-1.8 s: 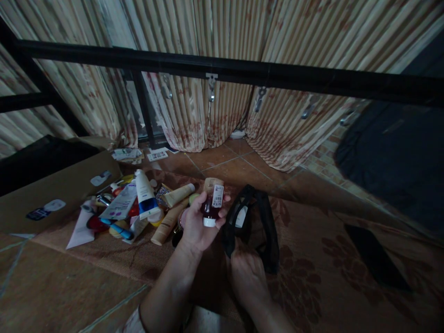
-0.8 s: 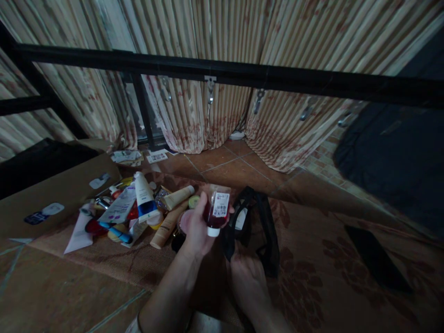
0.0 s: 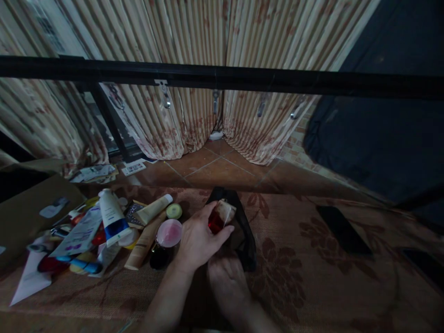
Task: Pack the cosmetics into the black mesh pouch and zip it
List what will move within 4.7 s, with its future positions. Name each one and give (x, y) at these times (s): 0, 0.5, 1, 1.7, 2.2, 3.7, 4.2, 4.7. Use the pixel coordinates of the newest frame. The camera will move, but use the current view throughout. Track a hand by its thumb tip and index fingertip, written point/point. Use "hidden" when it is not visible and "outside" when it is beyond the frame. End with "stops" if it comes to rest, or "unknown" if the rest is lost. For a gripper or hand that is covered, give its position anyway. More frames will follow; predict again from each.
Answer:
red liquid bottle with white cap: (221, 216) (223, 231) (217, 230) (218, 230) (219, 230) (227, 242) stops
black mesh pouch: (236, 230) (235, 230) (225, 227) stops
left hand: (229, 227)/(217, 202) (220, 220)/(218, 208) (211, 213)/(202, 198) (217, 232)/(229, 214) (218, 238)/(227, 221) (218, 224)/(217, 218) (229, 217)/(227, 208) (226, 205)/(227, 195)
right hand: (218, 265)/(209, 257) (212, 260)/(204, 244) (248, 234)/(249, 223) (238, 231)/(236, 224) (241, 232)/(237, 227) (238, 234)/(233, 227) stops

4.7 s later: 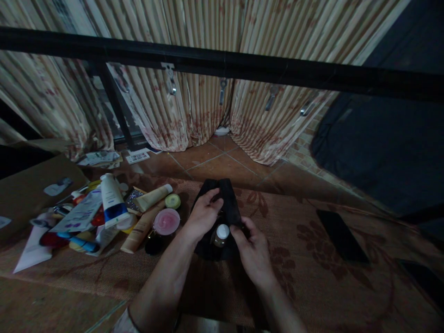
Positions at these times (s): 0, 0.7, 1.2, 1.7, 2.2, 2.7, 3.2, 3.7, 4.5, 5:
black mesh pouch: (219, 220) (218, 219) (221, 219) (237, 215) (234, 216) stops
round pink compact: (166, 222) (166, 222) (166, 222) (166, 222) (166, 222) (166, 222) (170, 220) (197, 204) (203, 198) (203, 199)
left hand: (225, 199)/(226, 190) (205, 194)/(203, 190) (215, 208)/(218, 198) (229, 210)/(224, 195) (225, 206)/(215, 194) (182, 209)/(176, 197) (169, 221)/(167, 209) (195, 202)/(196, 200) (206, 204)/(203, 194) (204, 204)/(201, 197)
right hand: (233, 226)/(230, 221) (232, 223)/(236, 214) (237, 223)/(233, 222) (254, 212)/(249, 211) (260, 210)/(255, 209) (264, 212)/(260, 209) (261, 213)/(257, 211) (272, 210)/(268, 208) (267, 213)/(263, 209) (265, 213)/(261, 211)

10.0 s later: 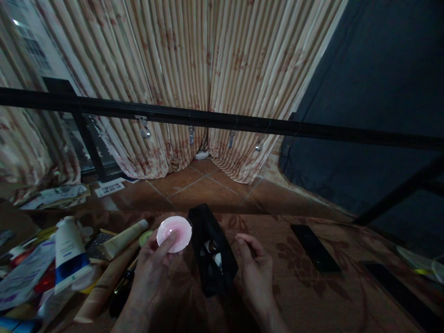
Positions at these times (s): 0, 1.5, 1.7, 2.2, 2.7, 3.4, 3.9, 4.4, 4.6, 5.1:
left hand: (178, 234)/(176, 228) (172, 236)/(172, 229) (172, 239)/(170, 232) (173, 241)/(169, 233) (173, 243)/(170, 231) (174, 240)/(170, 225) (172, 239)/(169, 231) (174, 238)/(171, 231) stops

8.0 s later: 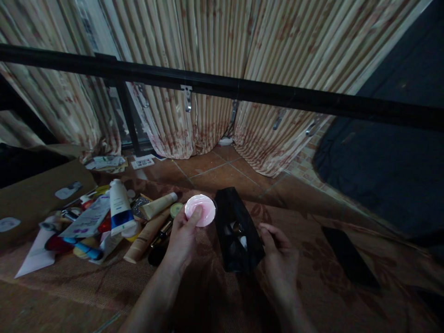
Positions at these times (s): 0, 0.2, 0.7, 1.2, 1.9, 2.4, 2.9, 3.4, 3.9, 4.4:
left hand: (202, 207)/(202, 202) (202, 207)/(202, 203) (203, 208)/(200, 202) (208, 214)/(202, 201) (207, 213)/(203, 202) (204, 211)/(201, 205) (204, 213)/(202, 208) (204, 215)/(202, 209) (203, 217)/(202, 206) (200, 217)/(198, 200)

